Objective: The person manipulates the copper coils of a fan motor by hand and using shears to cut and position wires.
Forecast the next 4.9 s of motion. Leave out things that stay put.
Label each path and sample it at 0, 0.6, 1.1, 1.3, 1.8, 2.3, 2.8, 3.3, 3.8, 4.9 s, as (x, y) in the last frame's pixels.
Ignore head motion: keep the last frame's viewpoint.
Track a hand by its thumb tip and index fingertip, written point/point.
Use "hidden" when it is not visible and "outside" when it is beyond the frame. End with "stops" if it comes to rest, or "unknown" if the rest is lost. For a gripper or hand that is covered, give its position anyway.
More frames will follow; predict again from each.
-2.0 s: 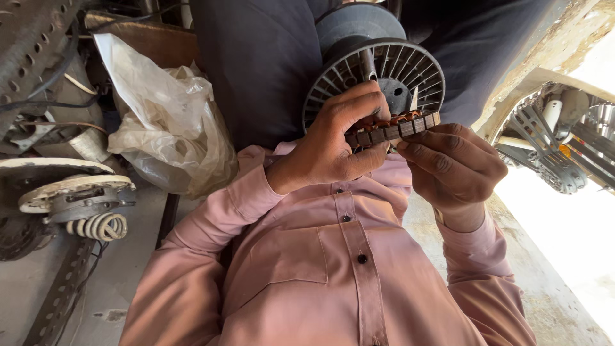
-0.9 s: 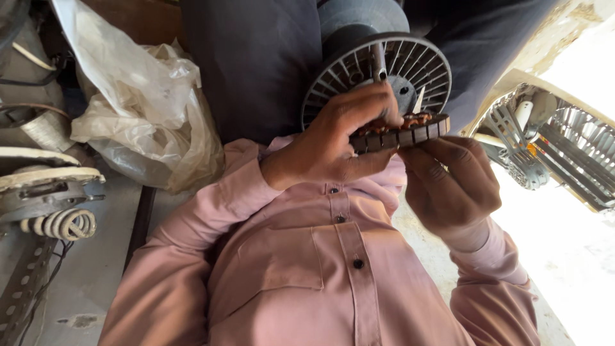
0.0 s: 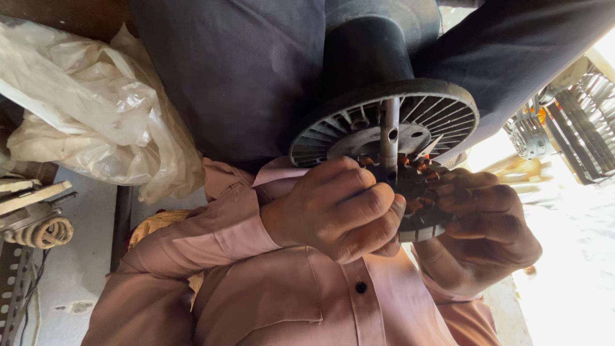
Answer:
fan motor stator with copper coils and shaft: (404, 197) (405, 196) (408, 187) (411, 190) (430, 174) (438, 180) (419, 200) (419, 181) stops
left hand: (390, 207)/(393, 206) (395, 218)/(397, 208) (402, 246)/(414, 205) (405, 256)/(418, 218) (443, 248)/(469, 230) (463, 257)/(483, 248) (454, 256)/(470, 245) (449, 233)/(458, 216) (447, 235)/(455, 216) (448, 243)/(455, 227)
right hand: (420, 227)/(453, 227) (418, 229)/(452, 233) (390, 219)/(411, 232) (398, 214)/(413, 229) (441, 215)/(470, 224) (450, 218)/(470, 221) outside outside outside outside

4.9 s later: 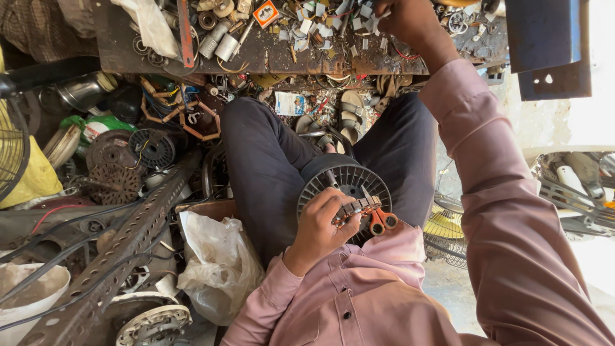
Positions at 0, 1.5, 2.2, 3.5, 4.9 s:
orange-handled shears: (378, 214) (378, 214) (378, 214) (378, 292) (385, 307)
small white insulation paper pieces: (382, 14) (369, 236) stops
left hand: (359, 215)/(352, 202) (376, 268)/(366, 261) (377, 281)/(372, 281) (389, 295)/(384, 295) (385, 297)/(382, 294)
right hand: (375, 25)/(376, 12) (375, 271)/(372, 260) (391, 282)/(397, 271) (391, 336)/(384, 296) (393, 342)/(387, 300)

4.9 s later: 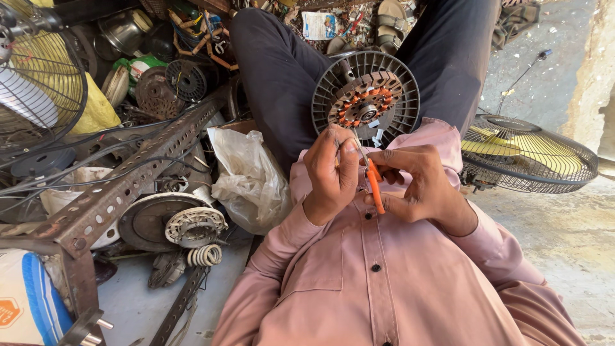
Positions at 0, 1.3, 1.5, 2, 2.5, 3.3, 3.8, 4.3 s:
orange-handled shears: (371, 177) (379, 168) (376, 168) (375, 168) (378, 169) (399, 117) (391, 115) (391, 115)
left hand: (351, 139)/(353, 142) (350, 132)/(358, 128) (353, 133)/(356, 129) (351, 132)/(354, 136) (351, 133)/(356, 138) (349, 133)/(341, 139) (349, 144)/(347, 149) (294, 96)/(311, 93)
right hand: (370, 197)/(365, 159) (376, 191)/(374, 158) (375, 190)/(373, 157) (377, 188)/(373, 154) (382, 185)/(375, 157) (398, 125)/(410, 117) (356, 155)/(368, 140) (354, 98)/(354, 97)

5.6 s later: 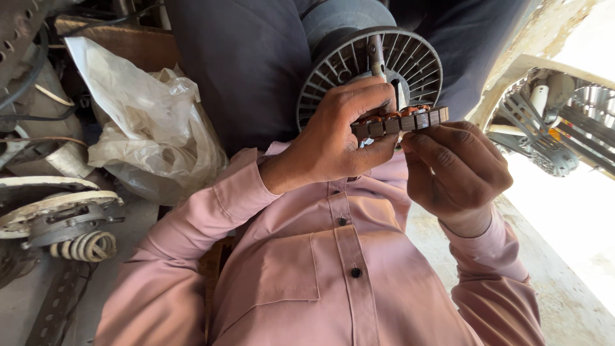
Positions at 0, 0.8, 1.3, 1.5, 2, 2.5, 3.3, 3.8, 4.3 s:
fan motor stator with copper coils and shaft: (399, 122) (402, 122) (405, 126) (399, 133) (395, 137) (399, 141) (394, 137) (400, 132) (389, 106)
left hand: (398, 140)/(386, 120) (398, 141)/(388, 115) (394, 144)/(388, 113) (394, 147)/(381, 112) (382, 116)/(379, 112) (376, 113)/(373, 124) (397, 145)/(374, 121) (390, 149)/(396, 105) (357, 176)/(371, 152)
right hand: (407, 131)/(414, 132) (404, 129)/(405, 126) (411, 130)/(410, 128) (400, 134)/(430, 131) (407, 132)/(432, 136) (401, 132)/(434, 132) (395, 141)/(404, 116) (377, 135)/(393, 141) (431, 183)/(440, 178)

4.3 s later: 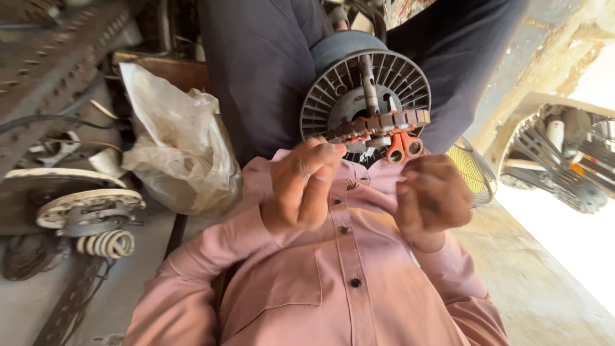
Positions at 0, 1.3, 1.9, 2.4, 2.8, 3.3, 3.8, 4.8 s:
fan motor stator with copper coils and shaft: (378, 126) (378, 126) (380, 137) (380, 144) (383, 145) (384, 141) stops
left hand: (332, 161)/(341, 141) (376, 207)/(361, 202) (384, 157)/(376, 122) (373, 147)/(372, 132) (373, 145)/(375, 129) (374, 147)/(373, 127) (373, 149)/(360, 129) (367, 148)/(363, 111)
right hand: (399, 178)/(407, 174) (371, 217)/(388, 210) (409, 145)/(419, 157) (392, 147)/(397, 150) (389, 144)/(396, 146) (390, 143)/(389, 143) (388, 142)/(375, 139) (374, 137)/(369, 138)

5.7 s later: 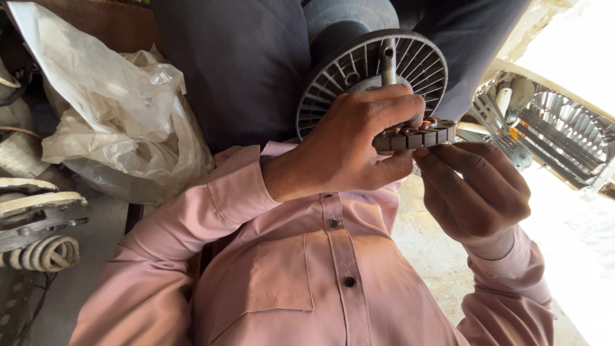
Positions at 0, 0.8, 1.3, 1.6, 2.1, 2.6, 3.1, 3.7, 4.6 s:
fan motor stator with copper coils and shaft: (413, 136) (414, 135) (415, 134) (425, 129) (420, 126) (418, 131) (416, 126) (428, 141) (414, 165)
left hand: (412, 158)/(423, 109) (412, 157)/(411, 125) (416, 158)/(410, 122) (426, 167)/(411, 125) (421, 152)/(411, 129) (409, 140)/(410, 143) (428, 159)/(418, 125) (433, 170)/(454, 132) (427, 248)/(435, 219)
right hand: (430, 147)/(424, 141) (418, 143)/(428, 143) (417, 137)/(438, 140) (442, 149)/(464, 134) (445, 155)/(468, 150) (436, 157)/(468, 151) (434, 145)/(465, 148) (434, 143)/(444, 146) (474, 159)/(475, 156)

